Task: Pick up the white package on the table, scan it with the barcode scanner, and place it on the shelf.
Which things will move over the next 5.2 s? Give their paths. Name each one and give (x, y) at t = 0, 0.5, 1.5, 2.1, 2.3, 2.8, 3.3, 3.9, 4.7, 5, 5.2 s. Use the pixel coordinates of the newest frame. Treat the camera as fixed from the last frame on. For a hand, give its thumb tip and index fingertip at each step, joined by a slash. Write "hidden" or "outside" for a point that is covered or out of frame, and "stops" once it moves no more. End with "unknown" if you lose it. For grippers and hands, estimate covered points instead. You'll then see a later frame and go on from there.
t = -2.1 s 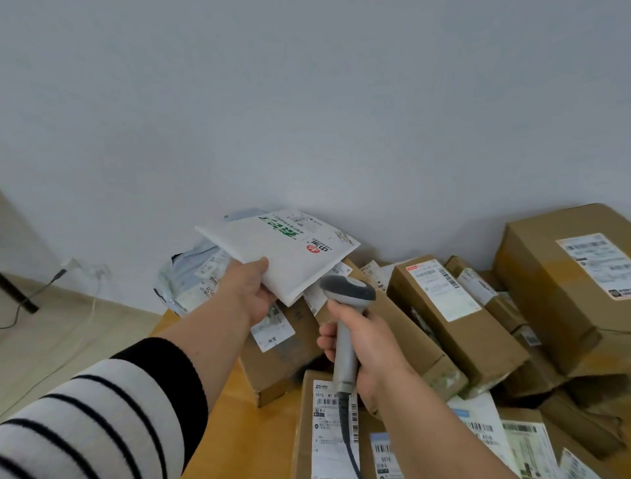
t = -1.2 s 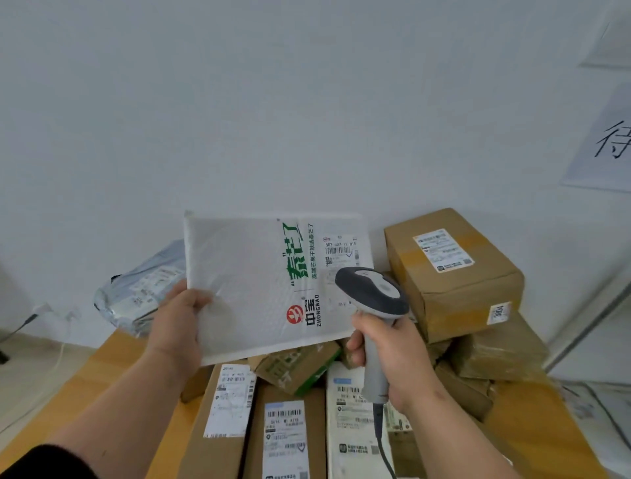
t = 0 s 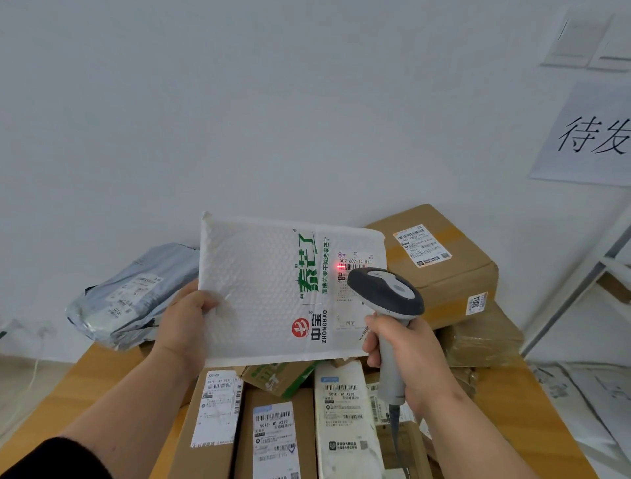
white padded mailer with green lettering: (291, 290) (314, 303) (532, 415) outside outside outside outside outside outside outside outside
gray handheld barcode scanner: (387, 323) (411, 335) outside outside outside outside outside outside outside outside outside
left hand: (218, 302)/(225, 281) (230, 316)/(240, 297) (411, 352)/(420, 345) outside outside outside outside outside (595, 476)/(574, 447) outside/(583, 456) outside/(587, 460)
right hand: (365, 320)/(369, 340) (388, 332)/(391, 355) outside outside outside outside outside outside outside outside outside

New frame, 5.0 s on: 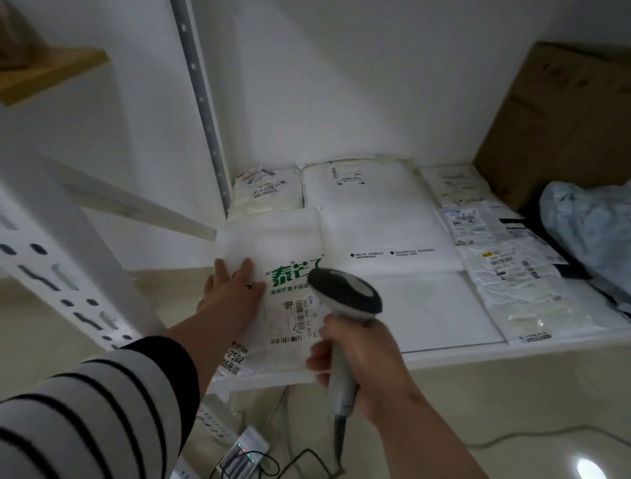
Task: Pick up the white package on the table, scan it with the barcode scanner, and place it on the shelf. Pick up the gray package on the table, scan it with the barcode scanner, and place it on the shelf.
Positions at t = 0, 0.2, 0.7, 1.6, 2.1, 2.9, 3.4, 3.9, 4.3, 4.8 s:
white padded mailer with green lettering: (274, 294) (274, 293) (272, 296) (263, 275) stops
gray handheld barcode scanner: (345, 326) (347, 318) (334, 333) hidden hidden hidden hidden hidden hidden hidden
left hand: (260, 279)/(247, 258) (251, 283)/(248, 260) (265, 303)/(249, 271) unknown
right hand: (320, 338)/(316, 334) (327, 326)/(327, 325) (316, 348)/(318, 340) unknown

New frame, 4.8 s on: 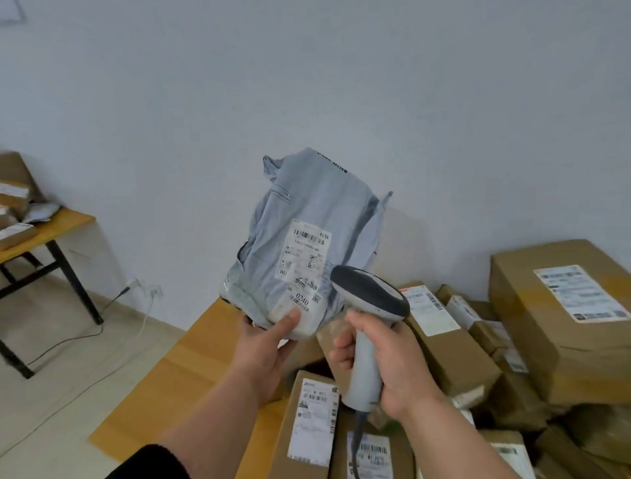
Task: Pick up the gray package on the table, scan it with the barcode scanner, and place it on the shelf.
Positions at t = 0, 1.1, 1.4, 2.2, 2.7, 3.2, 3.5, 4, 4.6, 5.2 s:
gray handheld barcode scanner: (368, 324) (553, 449) (582, 478) outside outside outside outside hidden hidden hidden
gray plastic mailer bag: (308, 240) (414, 267) (425, 274) (405, 259) (396, 257) (399, 259) (452, 284) outside hidden hidden
left hand: (299, 314)/(274, 299) (409, 406)/(356, 351) (418, 423)/(363, 360) (417, 400)/(368, 361) (407, 395)/(358, 360) (406, 393)/(358, 359) (458, 423)/(416, 366) outside unknown
right hand: (343, 314)/(340, 328) (507, 416)/(502, 435) (527, 432)/(524, 462) outside outside outside outside unknown

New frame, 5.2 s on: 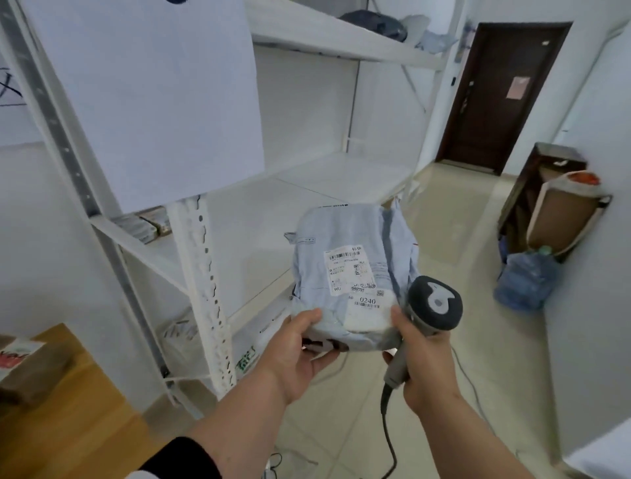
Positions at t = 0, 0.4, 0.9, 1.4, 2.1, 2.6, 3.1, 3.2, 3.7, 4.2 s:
gray handheld barcode scanner: (424, 323) (436, 254) (432, 202) (406, 168) (403, 151) (393, 150) (384, 147) (384, 147) (384, 149) (365, 178)
gray plastic mailer bag: (353, 274) (347, 220) (342, 189) (356, 168) (363, 161) (357, 159) (353, 154) stops
left hand: (325, 315)/(325, 316) (345, 237)/(345, 245) (366, 191)/(357, 202) (365, 167)/(361, 172) (378, 152)/(377, 161) (376, 157)/(369, 151) (371, 157)/(368, 155) (371, 158)/(366, 153) (364, 158)/(351, 156) (339, 181)/(325, 186)
right hand: (389, 305)/(404, 299) (414, 240)/(422, 241) (421, 193)/(420, 194) (396, 163)/(399, 163) (396, 148)/(396, 150) (386, 148)/(385, 149) (379, 143)/(377, 147) (379, 143)/(378, 147) (378, 145)/(377, 150) (359, 177)/(357, 184)

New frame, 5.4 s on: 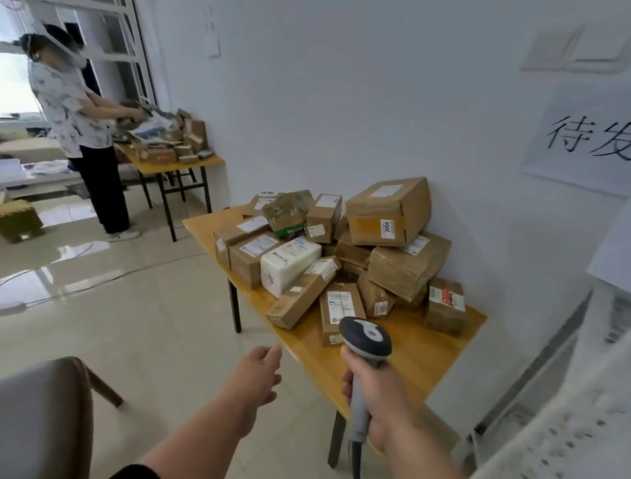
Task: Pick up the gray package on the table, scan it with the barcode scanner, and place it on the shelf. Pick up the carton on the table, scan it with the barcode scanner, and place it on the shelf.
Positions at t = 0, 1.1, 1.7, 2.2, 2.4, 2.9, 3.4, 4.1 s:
gray handheld barcode scanner: (363, 365) (314, 298) (329, 307) (369, 280) (372, 271) (364, 257) (363, 263) (367, 289)
long narrow brown carton: (304, 291) (305, 275) (311, 274) (327, 270) (332, 267) (335, 273) (335, 277) (335, 296)
left hand: (276, 341)/(276, 348) (297, 297)/(282, 305) (304, 284)/(305, 287) (318, 285)/(319, 276) (322, 282)/(323, 271) (325, 291)/(325, 278) (324, 296)/(324, 282) (323, 316)/(325, 299)
right hand: (340, 349)/(341, 369) (300, 288)/(311, 294) (309, 303)/(323, 296) (354, 272)/(353, 278) (357, 264)/(353, 267) (349, 248)/(345, 262) (346, 252)/(344, 268) (351, 277)/(343, 293)

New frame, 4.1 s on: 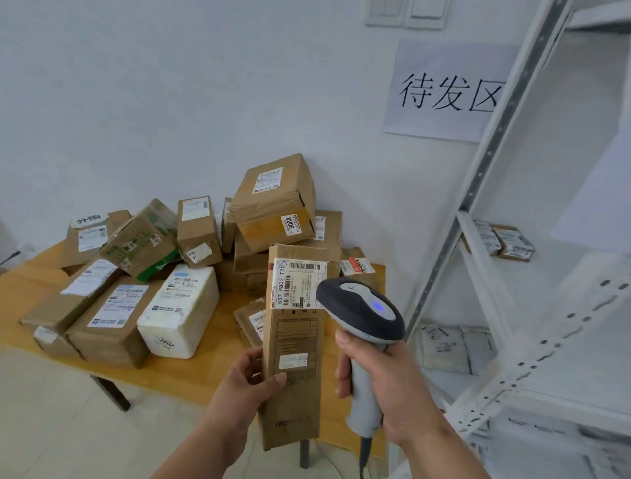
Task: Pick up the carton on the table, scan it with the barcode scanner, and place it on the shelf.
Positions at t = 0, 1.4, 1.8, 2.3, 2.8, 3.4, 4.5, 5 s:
gray handheld barcode scanner: (363, 341) outside outside (608, 342) (578, 329) outside (308, 289) (309, 198)
long narrow brown carton: (294, 346) outside (562, 371) (483, 307) (467, 292) (482, 275) stops
left hand: (289, 379)/(277, 351) outside outside/(629, 383) (563, 342)/(541, 317) (528, 329)/(520, 309) (594, 371)/(593, 340) (243, 324)/(248, 325) (229, 213)/(219, 219)
right hand: (333, 331)/(338, 362) outside outside (586, 329)/(573, 334) (564, 323)/(552, 324) (614, 382)/(601, 376) (285, 283)/(286, 297) (294, 187)/(302, 193)

